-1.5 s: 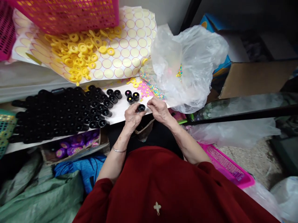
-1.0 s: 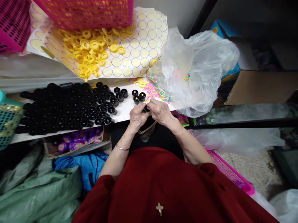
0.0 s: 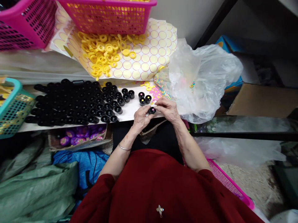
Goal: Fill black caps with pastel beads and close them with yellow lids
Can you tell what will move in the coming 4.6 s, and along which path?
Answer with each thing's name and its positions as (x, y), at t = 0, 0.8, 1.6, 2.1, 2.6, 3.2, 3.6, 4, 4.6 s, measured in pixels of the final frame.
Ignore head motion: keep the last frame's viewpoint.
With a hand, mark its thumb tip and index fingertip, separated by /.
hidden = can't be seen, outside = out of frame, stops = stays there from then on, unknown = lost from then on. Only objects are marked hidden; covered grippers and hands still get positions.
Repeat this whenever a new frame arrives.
black cap: (114, 119) (114, 119) (114, 119) (114, 119) (114, 117) (138, 115) (143, 115) (142, 115) (143, 113)
left hand: (153, 114)/(152, 106) (152, 111)/(152, 113) (153, 114)/(150, 107) (120, 122)/(114, 122) (120, 118)/(111, 116) (139, 116)/(136, 116) (144, 116)/(142, 114) stops
right hand: (155, 105)/(155, 106) (151, 110)/(150, 112) (156, 103)/(152, 104) (156, 103)/(154, 105) (161, 106)/(158, 109) (159, 110)/(156, 113) (147, 113)/(145, 116) (145, 113)/(143, 116) (147, 109)/(145, 113)

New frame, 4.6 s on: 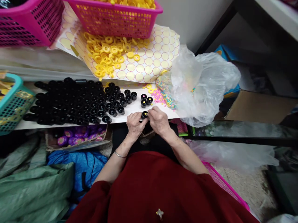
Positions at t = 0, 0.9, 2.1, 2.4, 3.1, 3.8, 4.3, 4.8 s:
black cap: (121, 110) hidden (138, 114) (138, 114) (139, 116) (142, 125) (141, 118) (138, 113)
left hand: (146, 116)/(143, 116) (127, 110)/(124, 108) (141, 116)/(138, 112) (141, 116)/(138, 111) (142, 118)/(139, 114) (143, 126)/(146, 122) (143, 120)/(141, 116) (137, 111)/(131, 106)
right hand: (150, 111)/(147, 115) (161, 105)/(156, 104) (160, 112)/(158, 115) (162, 111)/(160, 113) (162, 111)/(160, 113) (145, 123)/(143, 125) (151, 114)/(149, 116) (159, 103)/(157, 106)

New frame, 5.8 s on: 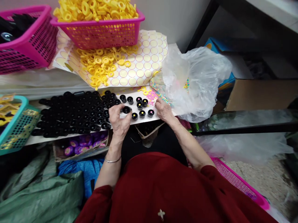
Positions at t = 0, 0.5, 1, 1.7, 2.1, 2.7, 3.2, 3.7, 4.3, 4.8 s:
black cap: (126, 110) (127, 123) (146, 128) (149, 131) (150, 131) (151, 129) (151, 130) (151, 133) stops
left hand: (129, 111)/(126, 107) (131, 123)/(126, 120) (150, 131)/(146, 126) (152, 133)/(150, 128) (153, 133)/(151, 129) (155, 132)/(152, 127) (156, 132)/(153, 126) (154, 133)/(154, 129) (156, 135)/(155, 130) (154, 136)/(149, 129)
right hand: (159, 106)/(155, 109) (160, 110)/(158, 113) (156, 122)/(156, 125) (160, 117)/(159, 121) (162, 113)/(160, 115) (162, 112)/(161, 115) (155, 128)/(154, 131) (155, 130)/(152, 134) (157, 131)/(153, 135) (177, 210)/(164, 198)

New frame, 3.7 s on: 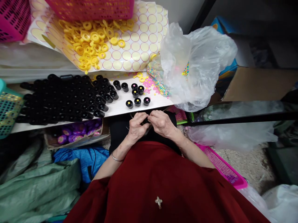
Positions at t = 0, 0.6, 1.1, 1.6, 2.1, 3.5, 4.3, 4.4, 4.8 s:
black cap: (146, 121) (146, 121) (144, 121) (117, 105) (122, 98) stops
black cap: (125, 87) (125, 87) (125, 87) (125, 87) (125, 87) (155, 107) (157, 114) stops
left hand: (149, 122)/(150, 117) (151, 123)/(150, 118) (148, 124)/(144, 117) (123, 104)/(115, 101) (120, 103)/(116, 100) (157, 109)/(156, 101) (160, 117)/(159, 110) (160, 117)/(159, 111) (160, 118)/(160, 113)
right hand: (150, 119)/(147, 122) (152, 120)/(148, 124) (168, 191)/(156, 181) outside outside (159, 96)/(156, 96) (162, 105)/(160, 108) (162, 110)/(161, 113) (160, 114)/(158, 117)

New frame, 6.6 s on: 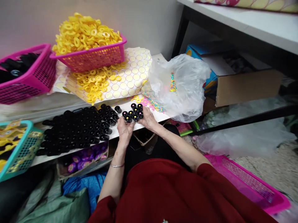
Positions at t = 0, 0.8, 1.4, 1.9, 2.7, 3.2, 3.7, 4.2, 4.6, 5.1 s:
black cap: (118, 110) hidden hidden (184, 123) (188, 135) (175, 134) (162, 134) (148, 133) (146, 132) (146, 130)
left hand: (135, 121)/(127, 117) (119, 109)/(118, 108) unknown
right hand: (139, 120)/(140, 111) (148, 105)/(144, 106) (159, 98)/(160, 99) (192, 128)/(192, 124) (199, 135)/(201, 133) (179, 123)/(175, 125) (168, 123)/(168, 121) (154, 115)/(155, 118) (156, 116)/(154, 118) (157, 118)/(155, 121)

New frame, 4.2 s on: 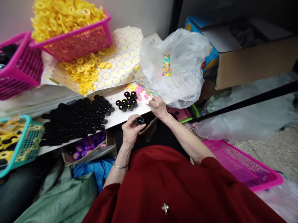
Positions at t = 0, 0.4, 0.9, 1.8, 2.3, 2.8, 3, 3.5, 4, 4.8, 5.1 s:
black cap: (140, 121) (138, 120) (139, 118) (142, 116) (142, 119) (139, 117) (131, 117) (125, 117) (139, 116) (134, 117) (134, 117)
left hand: (146, 125)/(140, 117) (144, 124)/(139, 117) (144, 122)/(138, 115) (147, 119)/(142, 113) (146, 119)/(144, 115) (144, 120)/(139, 114) (135, 118)/(129, 115) (129, 117)/(125, 114) (139, 117)/(140, 112) (136, 118)/(133, 114) (137, 118)/(133, 114)
right hand: (148, 103)/(149, 106) (150, 104)/(148, 106) (151, 106)/(149, 110) (147, 109)/(148, 111) (143, 116)/(142, 119) (143, 113)/(143, 114) (145, 107)/(145, 108) (142, 106)/(142, 107) (146, 101)/(140, 111) (151, 103)/(149, 105) (152, 104)/(150, 105)

